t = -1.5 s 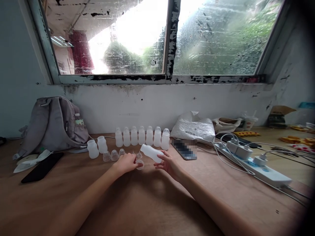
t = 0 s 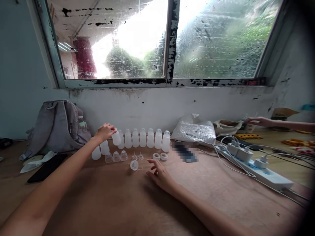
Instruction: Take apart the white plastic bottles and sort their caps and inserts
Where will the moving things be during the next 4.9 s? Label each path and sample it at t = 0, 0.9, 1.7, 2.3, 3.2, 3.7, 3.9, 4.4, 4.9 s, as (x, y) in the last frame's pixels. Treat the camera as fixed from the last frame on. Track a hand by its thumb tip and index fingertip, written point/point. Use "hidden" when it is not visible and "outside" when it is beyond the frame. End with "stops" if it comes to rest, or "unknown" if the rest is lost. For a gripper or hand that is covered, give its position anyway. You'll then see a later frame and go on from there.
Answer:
white plastic bottle: (116, 138) (112, 143) stops
white screw ring: (134, 165) (122, 165) (138, 184) (136, 184) (130, 175) (131, 176) (131, 175) (153, 154) (153, 156)
clear silicone nipple: (134, 165) (124, 162) (140, 182) (139, 183) (146, 157) stops
left hand: (116, 131)/(115, 132) (124, 151)/(122, 149) (141, 192)/(141, 179) (140, 190)/(139, 179) (132, 179)/(133, 171) (132, 178)/(132, 171) (133, 178)/(133, 171) (156, 155)/(154, 152) (156, 157)/(153, 152)
right hand: (150, 172)/(147, 162) (150, 174)/(147, 165) (143, 186)/(142, 182) (147, 185)/(142, 181) (149, 158)/(146, 153) (148, 157)/(145, 152) (151, 155)/(149, 149) (159, 159)/(158, 153) (160, 159)/(159, 153)

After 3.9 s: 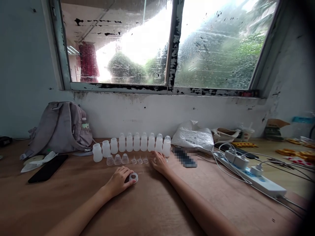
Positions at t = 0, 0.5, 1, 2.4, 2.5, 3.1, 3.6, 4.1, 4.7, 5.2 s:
white plastic bottle: (122, 144) (122, 144) (122, 144) (122, 144) (124, 145) (141, 148) (155, 167) (154, 161) stops
white screw ring: (133, 178) (154, 159) stops
clear dome cap: (122, 136) (122, 136) (122, 136) (122, 136) (123, 137) (135, 128) (155, 148) (152, 146) (145, 145) (144, 147)
white screw ring: hidden hidden hidden hidden hidden (137, 134) (154, 154) (153, 152) (148, 151) (148, 153)
left hand: (135, 181)/(135, 174) (157, 160)/(155, 156) (157, 162)/(154, 156) (124, 139)/(122, 136) (124, 140)/(122, 135) (143, 125)/(138, 123) (164, 145)/(161, 149) (156, 140)/(154, 143) (147, 137)/(146, 141) (145, 139)/(144, 144)
right hand: (152, 160)/(150, 154) (160, 164)/(158, 158) (160, 163)/(160, 157) (160, 164)/(157, 160) (160, 164)/(157, 160) (160, 152)/(150, 153) (150, 175)/(148, 169) (150, 171)/(150, 163) (153, 164)/(156, 161) (154, 171)/(156, 165)

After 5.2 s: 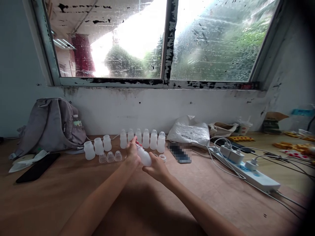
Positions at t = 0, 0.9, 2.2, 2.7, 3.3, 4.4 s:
white plastic bottle: (145, 157) (150, 165) (145, 175) (144, 176) (144, 163) (135, 162)
clear dome cap: (135, 144) (105, 153) (101, 164) stops
white screw ring: (139, 149) (146, 153) (136, 163) (135, 172) (134, 163) hidden
clear silicone nipple: hidden (144, 148) (132, 159) (131, 160) (130, 162) hidden
left hand: (136, 136)/(136, 140) (110, 150)/(109, 146) (127, 167)/(134, 158) (136, 175)/(134, 172) (131, 163)/(130, 162) (126, 160)/(125, 153)
right hand: (145, 168)/(148, 161) (146, 165)/(147, 165) (143, 174)/(139, 177) (145, 183)/(142, 175) (149, 167)/(144, 158) (135, 166)/(135, 160)

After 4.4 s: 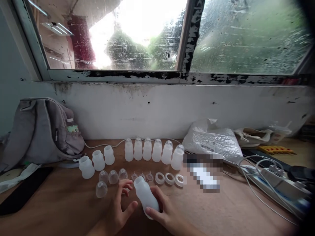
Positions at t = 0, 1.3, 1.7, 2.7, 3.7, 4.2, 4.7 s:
white plastic bottle: (147, 198) (119, 154) (120, 153) (117, 159) stops
white screw ring: hidden (125, 187) (125, 187) (145, 193) (158, 192) (161, 195) (162, 194)
clear silicone nipple: hidden (125, 184) (125, 184) (143, 189) (134, 189) (132, 185) (132, 185)
left hand: (134, 198)/(132, 183) (120, 148)/(119, 148) (119, 148)/(119, 148) (145, 193)/(144, 187) (134, 195)/(138, 189) (132, 192)/(133, 186) (132, 191)/(133, 183)
right hand: (148, 209)/(146, 193) (151, 195)/(149, 197) (150, 192)/(148, 195) (149, 205)/(148, 191) (156, 198)/(156, 187) (161, 197)/(164, 189) (163, 197)/(163, 188)

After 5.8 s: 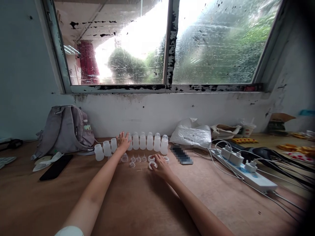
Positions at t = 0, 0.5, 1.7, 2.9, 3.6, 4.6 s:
white plastic bottle: (129, 144) (142, 160) hidden (159, 156) (145, 165) (144, 169)
clear dome cap: (128, 136) (129, 161) (135, 165) (116, 163) stops
white screw ring with nipple: hidden (133, 161) hidden (150, 158) (134, 169) (134, 175)
left hand: (131, 139)/(130, 134) (131, 160)/(129, 155) (137, 170)/(134, 163) (120, 163)/(119, 159) (138, 172)/(136, 163) (142, 180)/(136, 175)
right hand: (153, 164)/(151, 159) (145, 167)/(148, 154) unknown

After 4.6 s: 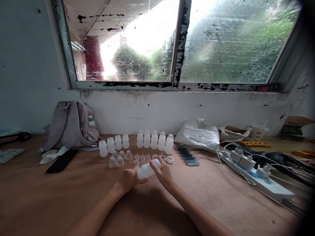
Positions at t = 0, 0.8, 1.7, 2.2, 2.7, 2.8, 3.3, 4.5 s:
white plastic bottle: (149, 168) (148, 168) (146, 177) (150, 164) (150, 162) (149, 162) (154, 156) (135, 140)
white screw ring with nipple: (139, 174) (138, 172) (134, 183) (136, 165) (136, 163) (135, 164) (137, 176) (143, 171)
left hand: (146, 179)/(140, 174) (142, 174)/(140, 169) (135, 179)/(141, 184) (136, 166)/(136, 167) (134, 160)/(131, 170) (133, 159)/(128, 169) (140, 169)/(135, 173) (135, 135)/(134, 135)
right hand: (151, 161)/(152, 162) (150, 165)/(152, 160) (148, 178)/(148, 167) (154, 161)/(155, 157) (155, 159)/(154, 156) (155, 159)/(155, 154) (160, 154)/(157, 154) (152, 164)/(153, 155)

